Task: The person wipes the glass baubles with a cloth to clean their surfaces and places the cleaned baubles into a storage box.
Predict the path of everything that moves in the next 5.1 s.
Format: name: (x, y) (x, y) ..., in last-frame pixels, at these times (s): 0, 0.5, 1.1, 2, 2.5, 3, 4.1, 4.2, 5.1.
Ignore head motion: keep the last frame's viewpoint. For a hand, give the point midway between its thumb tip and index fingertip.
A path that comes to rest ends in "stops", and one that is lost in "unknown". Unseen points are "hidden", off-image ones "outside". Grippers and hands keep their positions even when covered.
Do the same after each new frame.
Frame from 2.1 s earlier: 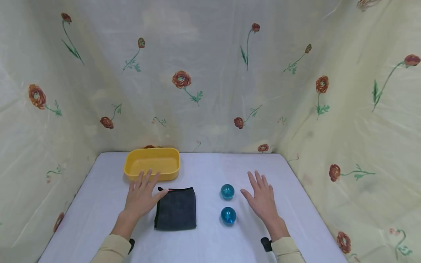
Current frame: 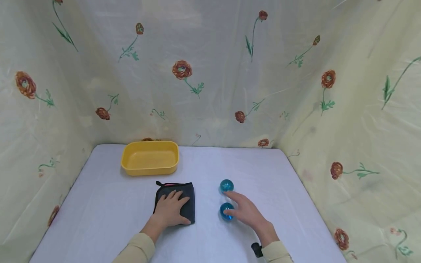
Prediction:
dark gray cloth: (178, 202) (177, 202) (177, 200) (179, 194) (179, 194) (179, 193) (188, 187) (189, 189) (196, 192)
blue glass bauble: (227, 211) (227, 211) (227, 211) (226, 213) (225, 206) (224, 200) (219, 188) (218, 188) (212, 185)
left hand: (200, 204) (199, 204) (198, 204) (194, 192) (193, 183) (193, 177) (199, 172) (200, 172) (207, 175)
right hand: (231, 196) (230, 203) (229, 205) (229, 207) (228, 199) (226, 195) (224, 183) (223, 183) (217, 182)

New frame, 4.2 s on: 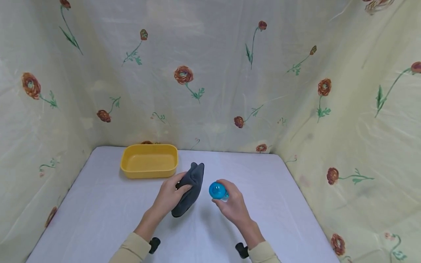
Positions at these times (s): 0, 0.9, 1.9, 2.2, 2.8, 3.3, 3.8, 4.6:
dark gray cloth: (189, 191) (195, 193) (196, 192) (196, 192) (196, 190) stops
blue glass bauble: (217, 191) (211, 188) (207, 186) (207, 185) (207, 182) stops
left hand: (200, 175) (206, 178) (208, 176) stops
right hand: (221, 186) (216, 184) (213, 182) (213, 181) (213, 180) (214, 178) (215, 178) (216, 176)

